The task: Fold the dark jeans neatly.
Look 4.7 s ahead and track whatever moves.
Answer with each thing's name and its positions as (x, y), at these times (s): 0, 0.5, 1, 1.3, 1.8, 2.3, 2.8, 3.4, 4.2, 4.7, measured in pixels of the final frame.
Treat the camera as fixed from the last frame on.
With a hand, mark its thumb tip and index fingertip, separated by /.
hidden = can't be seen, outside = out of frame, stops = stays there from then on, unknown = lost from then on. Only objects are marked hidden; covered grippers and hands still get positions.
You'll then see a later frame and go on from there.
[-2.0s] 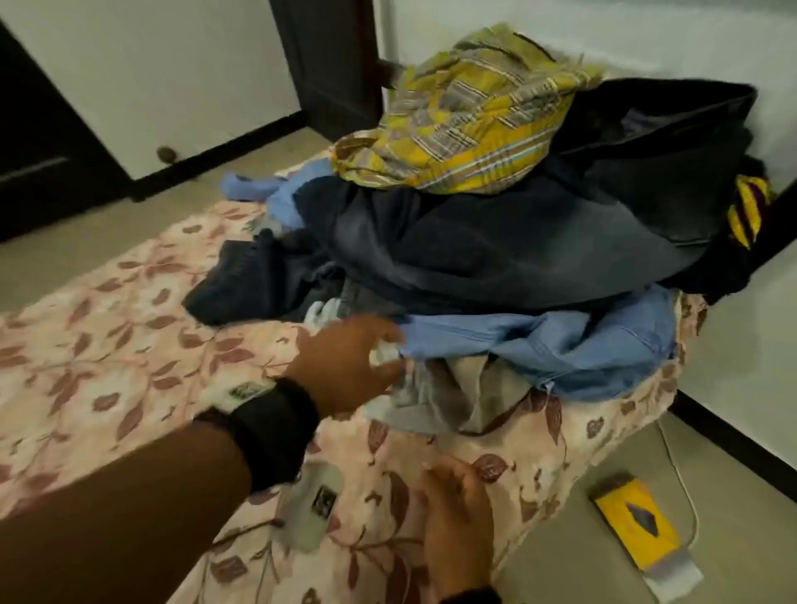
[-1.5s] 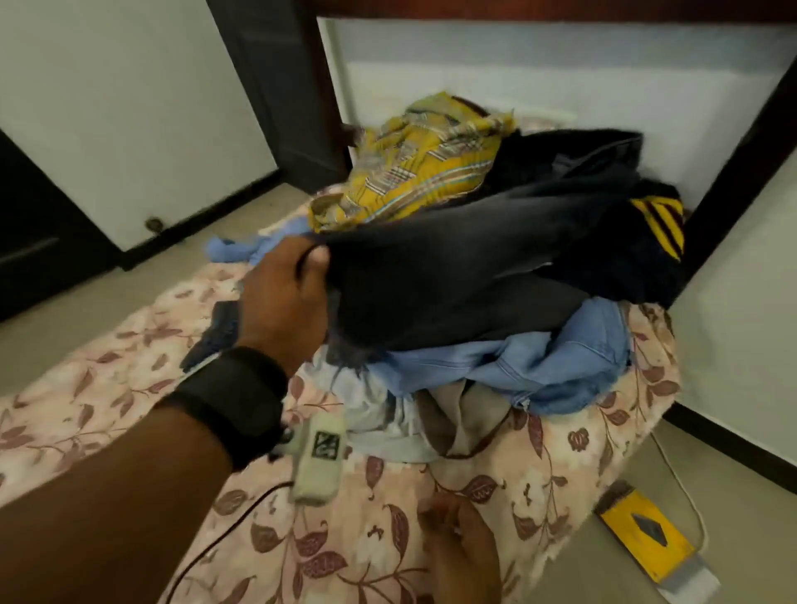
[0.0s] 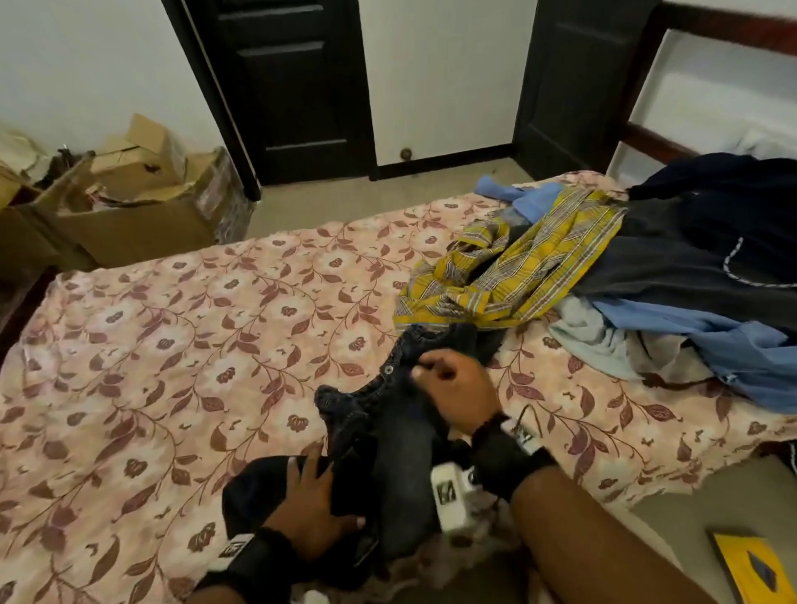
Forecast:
dark faded jeans: (380, 448) (410, 423) (407, 407) (407, 432) (423, 481) (320, 572) hidden hidden hidden outside
yellow plaid shirt: (517, 268) (564, 241) (598, 221) stops
left hand: (364, 527)/(348, 453) (306, 540)/(303, 479) (373, 505)/(372, 450) (379, 512)/(369, 451) (359, 551)/(353, 551) (195, 534)/(205, 471) unknown

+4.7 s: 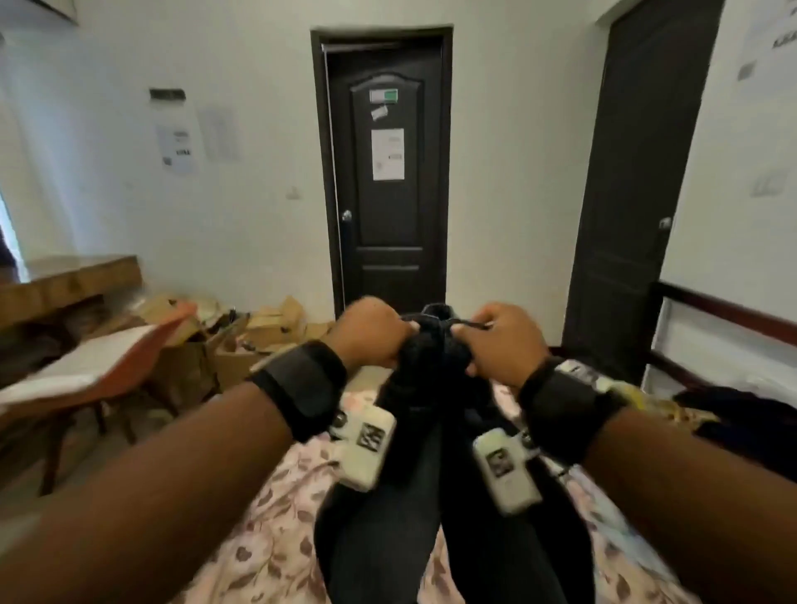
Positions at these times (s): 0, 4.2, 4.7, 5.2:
dark faded jeans: (442, 473) (458, 424) (444, 549) (416, 554)
left hand: (413, 326)/(404, 343) (362, 367)/(359, 367) outside (253, 541)/(257, 563)
right hand: (454, 329)/(464, 337) (648, 397)/(651, 407) (519, 533)/(520, 550) outside

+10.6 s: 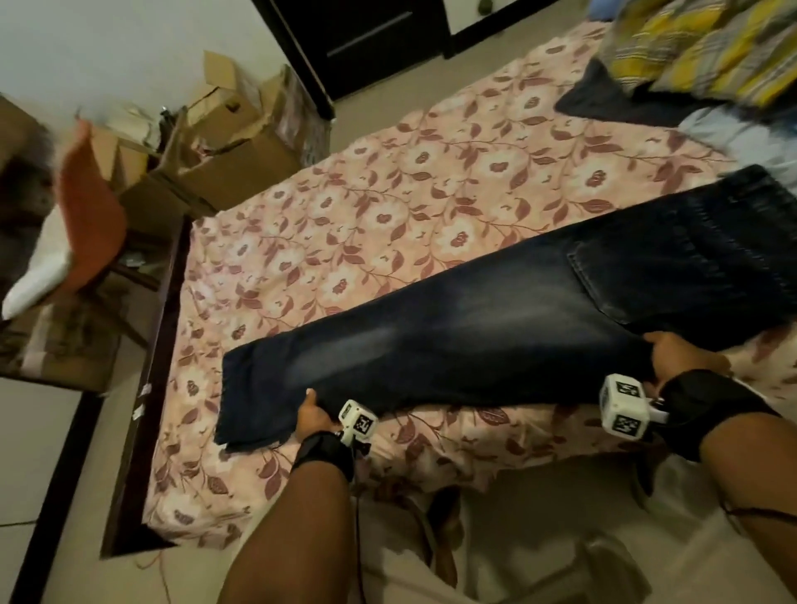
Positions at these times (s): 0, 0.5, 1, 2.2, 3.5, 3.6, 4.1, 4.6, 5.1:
dark faded jeans: (511, 318) (480, 326) (440, 337) (532, 309) (560, 293) (555, 295) (559, 296) (560, 300) (547, 306)

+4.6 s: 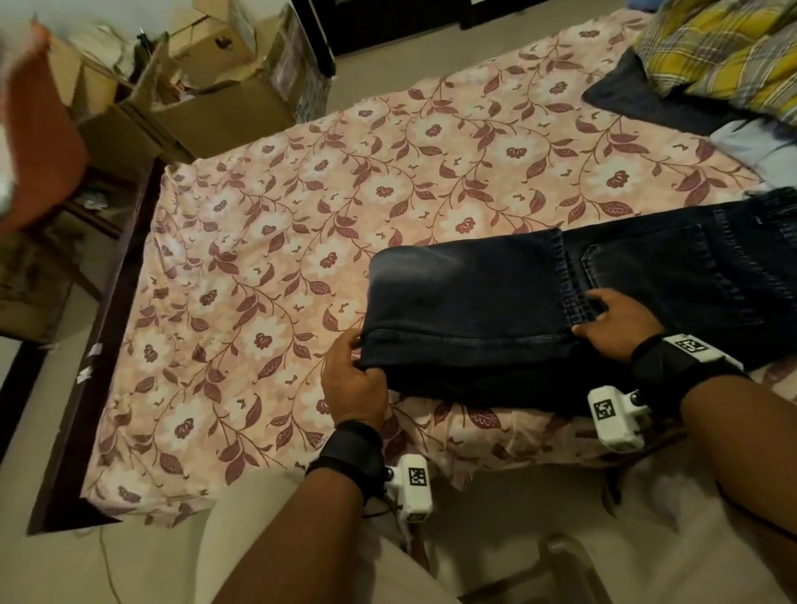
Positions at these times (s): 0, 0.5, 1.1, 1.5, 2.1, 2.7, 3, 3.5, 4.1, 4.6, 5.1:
dark faded jeans: (573, 305) (557, 310) (498, 368) (483, 367) (564, 305) (578, 298) (562, 308) (542, 313) (521, 313) (525, 310) (541, 314)
left hand: (368, 363)/(364, 333) (380, 389)/(382, 343) (375, 395)/(381, 381) (387, 373)/(372, 394) (384, 367)/(383, 392) (368, 356)/(377, 350) (383, 352)/(371, 360) (341, 269)/(351, 261) (377, 274)/(377, 280) (373, 268)/(375, 273) (444, 348)/(431, 278)
right hand: (573, 328)/(586, 297) (577, 336)/(589, 317) (365, 273)/(366, 269) (363, 274)/(365, 263) (510, 371)/(521, 340) (549, 321)/(569, 321) (557, 325)/(581, 303) (404, 415)/(399, 390) (397, 439)/(399, 420) (378, 429)/(380, 424) (526, 236)/(548, 221)

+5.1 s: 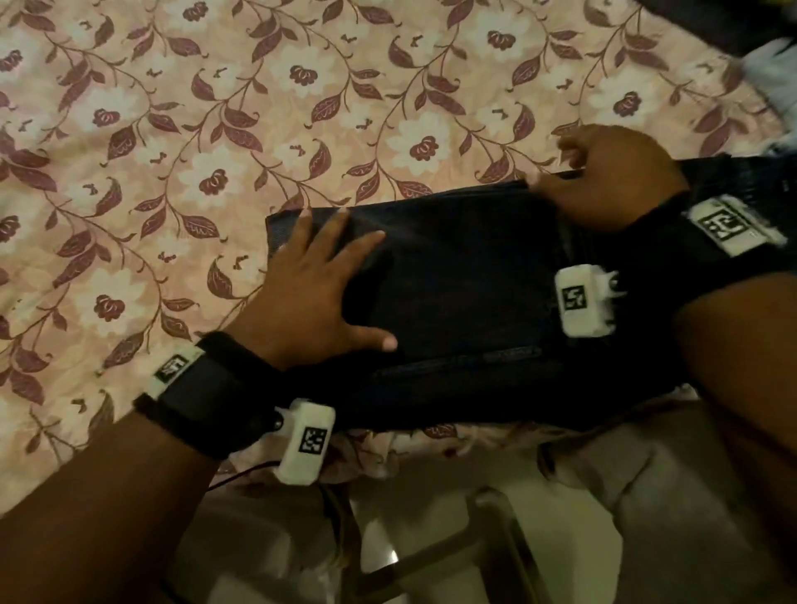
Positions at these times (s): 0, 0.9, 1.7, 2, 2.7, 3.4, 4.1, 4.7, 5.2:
dark faded jeans: (529, 299) (574, 276) (596, 294) (712, 264) (613, 275) (534, 299) (548, 308) (542, 296) (548, 305)
left hand: (395, 345)/(376, 232) (427, 403)/(383, 275) (354, 337)/(344, 316) (746, 281)/(734, 269) (495, 299)/(486, 299) (372, 447)/(366, 414) (361, 400)/(357, 406) (357, 398)/(348, 374) (355, 414)/(347, 415)
right hand: (521, 180)/(549, 158) (454, 346)/(484, 249) (583, 386)/(588, 345) (780, 268)/(651, 286) (625, 330)/(630, 325) (517, 397)/(530, 364) (486, 422)/(477, 404) (402, 386)/(403, 361) (434, 374)/(440, 368)

